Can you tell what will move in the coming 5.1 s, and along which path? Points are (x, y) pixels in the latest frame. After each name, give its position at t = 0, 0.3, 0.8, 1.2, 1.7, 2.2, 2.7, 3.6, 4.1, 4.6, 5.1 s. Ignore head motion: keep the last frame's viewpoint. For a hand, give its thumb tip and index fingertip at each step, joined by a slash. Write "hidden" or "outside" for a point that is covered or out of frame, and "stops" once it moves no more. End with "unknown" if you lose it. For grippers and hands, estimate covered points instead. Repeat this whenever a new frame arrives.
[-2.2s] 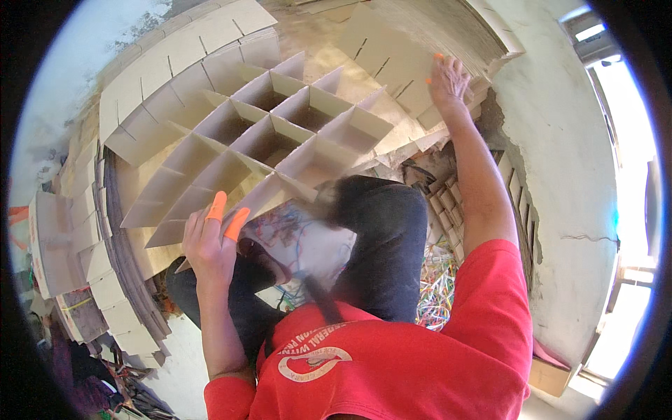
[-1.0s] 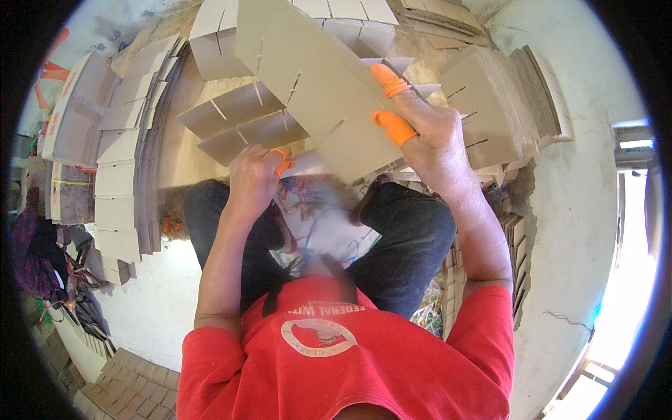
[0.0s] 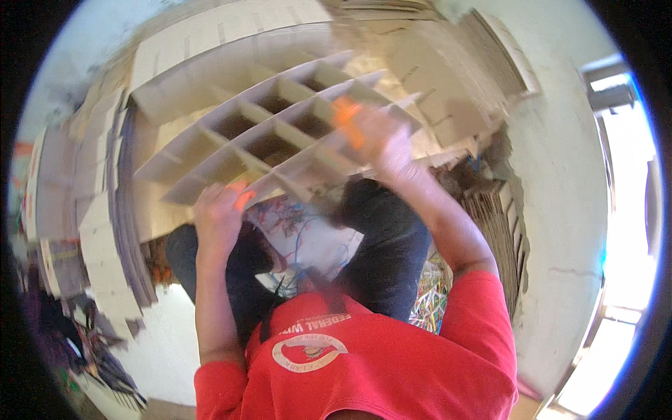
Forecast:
cardboard divider grid: (278, 136) (312, 121) (277, 142) (181, 202) (174, 211) (263, 127) (223, 141) (229, 159) (110, 210) (107, 181) (106, 163)
short slotted cardboard sheet: (436, 89) (434, 87) (438, 42) (183, 166) (174, 180) (162, 182) (175, 177) hidden hidden hidden hidden
left hand: (251, 195)/(246, 182) (248, 194)/(242, 180) (229, 212)/(213, 193) (222, 214)/(217, 202) (220, 210)/(219, 200) (220, 204)/(219, 194) (223, 202)/(222, 191) (244, 155)/(222, 108) (189, 194)/(187, 155) (119, 216)/(106, 208) (183, 121)/(179, 109)
right hand: (356, 128)/(347, 111) (473, 103)/(478, 94) (461, 44)/(485, 24) (267, 145)/(236, 81) (244, 153)/(215, 106) (237, 154)/(202, 110) (231, 169)/(198, 138) (308, 113)/(308, 99) (308, 104)/(286, 87) (464, 104)/(467, 89) (469, 92)/(474, 90)

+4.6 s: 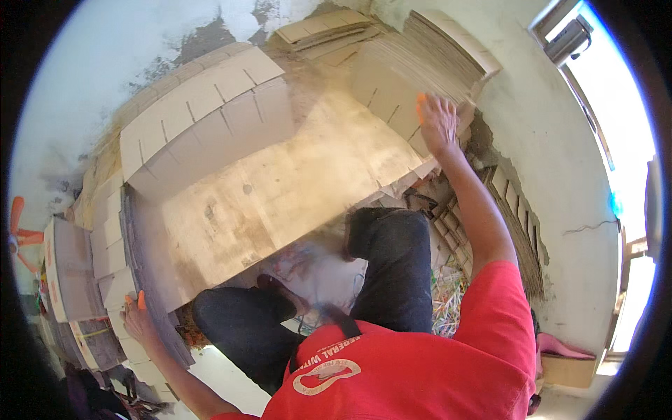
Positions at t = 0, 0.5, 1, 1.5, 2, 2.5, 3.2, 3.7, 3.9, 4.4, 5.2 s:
short slotted cardboard sheet: (391, 100) (392, 101) (357, 65) (326, 78) (322, 77) (309, 89) (316, 87) (310, 92) (307, 93) (296, 94) (293, 85)
long slotted cardboard strip: (194, 103) (194, 103) (184, 109) (180, 124) (210, 177) (201, 187) (261, 186) stops
long slotted cardboard strip: hidden hidden hidden hidden (184, 107) (184, 107) (184, 107) (181, 131) (173, 131) (182, 144) (204, 175)
left hand: (139, 301)/(126, 296) (173, 209)/(166, 198) (230, 107)/(220, 98) (224, 116)/(228, 94) (266, 167)/(268, 145) (264, 174)/(267, 152) (255, 120)/(232, 87) (218, 111)/(209, 91) (202, 117)/(200, 104) (214, 137)/(211, 120) (248, 141)/(248, 126)
right hand: (421, 110)/(419, 95) (425, 94)/(429, 89) (393, 88)/(393, 88) (331, 114)/(336, 109) (331, 125)/(328, 117) (324, 130)/(321, 120) (319, 138)/(328, 135) (318, 140)/(328, 143) (316, 139)/(326, 142) (312, 144)/(321, 142) (316, 142)/(325, 106)

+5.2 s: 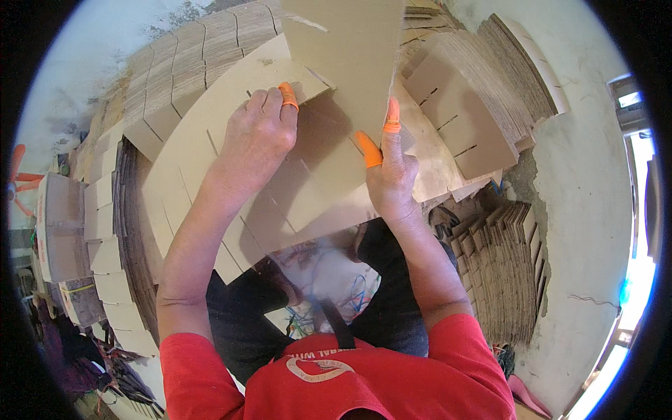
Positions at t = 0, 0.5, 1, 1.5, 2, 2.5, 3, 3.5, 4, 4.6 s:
short slotted cardboard sheet: (352, 63) (338, 76) (323, 90) (309, 85) (331, 118) (350, 142) (398, 174) stops
long slotted cardboard strip: (310, 189) (310, 189) (310, 189) (310, 189) (310, 189) (310, 189) (342, 240) (326, 207) (334, 202) (322, 222)
long slotted cardboard strip: (215, 152) (239, 191) (252, 214) stops
long slotted cardboard strip: hidden (201, 113) (204, 109) (204, 121) (215, 148) (227, 150) (236, 154) (236, 154) (234, 156) (221, 170)
short slotted cardboard sheet: (459, 118) (459, 118) (459, 118) (459, 118) (459, 118) (459, 118) (459, 118) (465, 115) (496, 124) (400, 166)
left hand: (279, 120)/(283, 102) (335, 168)/(333, 139) (262, 78)/(261, 57) (262, 83)/(266, 73) (288, 100)/(288, 99) (283, 124)/(275, 116) (311, 328)/(299, 289) (247, 247)/(243, 216) (368, 111)/(353, 108) (310, 219)/(304, 217)
right hand: (362, 138)/(388, 100) (378, 148)/(378, 106) (380, 161)/(374, 126) (367, 157)/(370, 121) (382, 175)/(379, 144) (366, 142)/(360, 135) (484, 128)/(492, 106) (499, 117)/(498, 110) (542, 111)/(552, 97) (461, 145)/(459, 100)

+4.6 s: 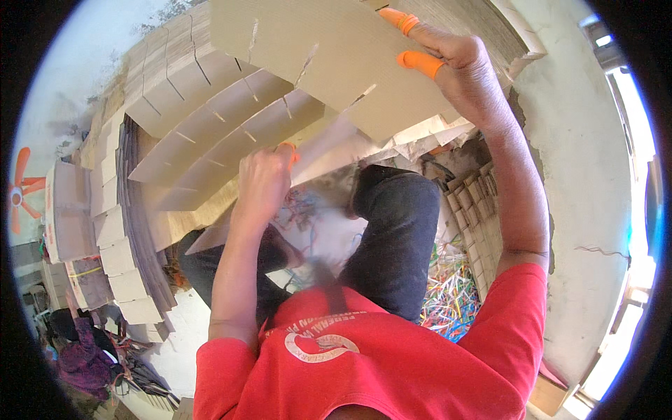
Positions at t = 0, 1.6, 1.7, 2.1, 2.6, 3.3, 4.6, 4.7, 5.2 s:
long slotted cardboard strip: (304, 163) (264, 172) (264, 172) (264, 172) (264, 172) (286, 156) (258, 175) stops
long slotted cardboard strip: (210, 121) (189, 136) (189, 136) (190, 134) (207, 125) stops
short slotted cardboard sheet: (331, 58) (297, 86) (299, 86) (306, 108) (301, 111) (301, 111) hidden hidden hidden
short slotted cardboard sheet: hidden (419, 49) (419, 49) (419, 49) (419, 49) (426, 54) (225, 107) (226, 106) (232, 111)
left hand: (292, 157)/(286, 157) (230, 98)/(220, 99) (231, 98)/(221, 98) (229, 97)/(223, 95) (223, 157)/(208, 138) (225, 186)/(212, 174) (250, 170)/(245, 163) stops
right hand: (404, 57)/(390, 20) (352, 84)/(333, 62) (349, 88)/(331, 67) (328, 107)/(310, 98) (462, 73)/(467, 59) (475, 57)/(477, 60) (297, 68)/(277, 43) (292, 70)/(273, 44) (287, 85)/(280, 72)

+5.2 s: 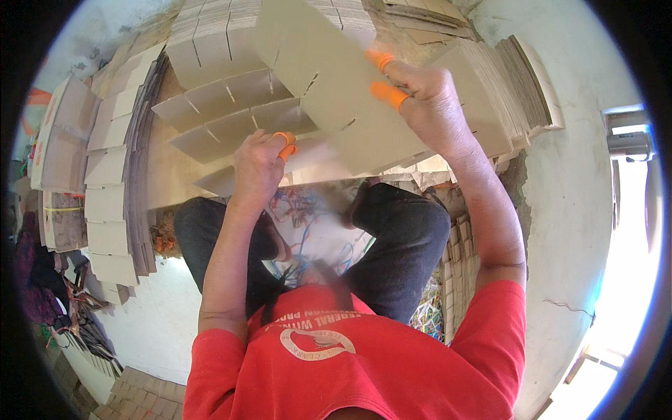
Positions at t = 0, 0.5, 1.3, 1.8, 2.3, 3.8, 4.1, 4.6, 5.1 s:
long slotted cardboard strip: (299, 160) (312, 154) (335, 151) (281, 165) (279, 162) hidden hidden hidden hidden
short slotted cardboard sheet: (336, 89) (316, 118) (313, 120) hidden hidden hidden hidden hidden hidden
short slotted cardboard sheet: (475, 105) (475, 105) (511, 76) (290, 83) (268, 105) (315, 116) (315, 116) hidden hidden
short slotted cardboard sheet: hidden hidden (468, 102) (468, 102) (468, 102) (468, 102) (470, 103) (493, 101) (250, 83)
cardboard divider grid: hidden hidden hidden hidden hidden (366, 111) (354, 113) (345, 118) (227, 156)
left hand: (290, 149)/(290, 143) (292, 150)/(290, 138) (262, 160)/(252, 139) (261, 160)/(257, 152) (261, 156)/(260, 150) (252, 163)/(245, 133) (246, 164)/(236, 139) (234, 164)/(217, 141) (225, 172)/(223, 160)
right hand: (375, 87)/(372, 72) (348, 124)/(337, 110) (523, 87)/(534, 87) (351, 82)/(339, 31) (299, 103)/(280, 73) (492, 116)/(499, 101) (501, 123)/(502, 117) (524, 99)/(524, 97) (335, 75)/(326, 20)

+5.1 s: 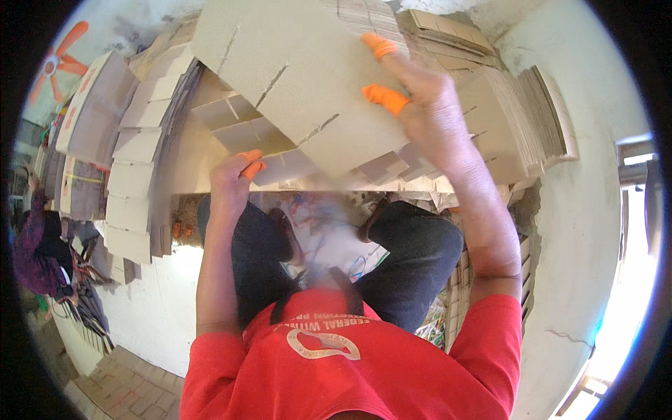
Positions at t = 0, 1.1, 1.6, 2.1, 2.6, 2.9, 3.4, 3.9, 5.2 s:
short slotted cardboard sheet: (304, 84) (262, 110) (256, 132) hidden hidden hidden hidden hidden hidden
cardboard divider grid: (273, 147) (328, 104) (290, 118) (304, 125) (157, 104) (147, 122) (176, 92) hidden hidden
left hand: (257, 168)/(256, 156) (270, 161)/(269, 152) (272, 163)/(266, 144) (280, 117)/(287, 84) (160, 169)/(153, 152) (149, 172)/(132, 159) (367, 130)/(367, 95) (468, 137)/(453, 110) (448, 158)/(443, 128)
right hand: (375, 89)/(373, 40) (308, 115)/(293, 96) (306, 147)/(292, 118) (343, 130)/(349, 116) (375, 145)/(363, 126) (441, 177)/(440, 156) (531, 182)/(538, 190) (539, 174)/(525, 173) (557, 128)/(559, 114)

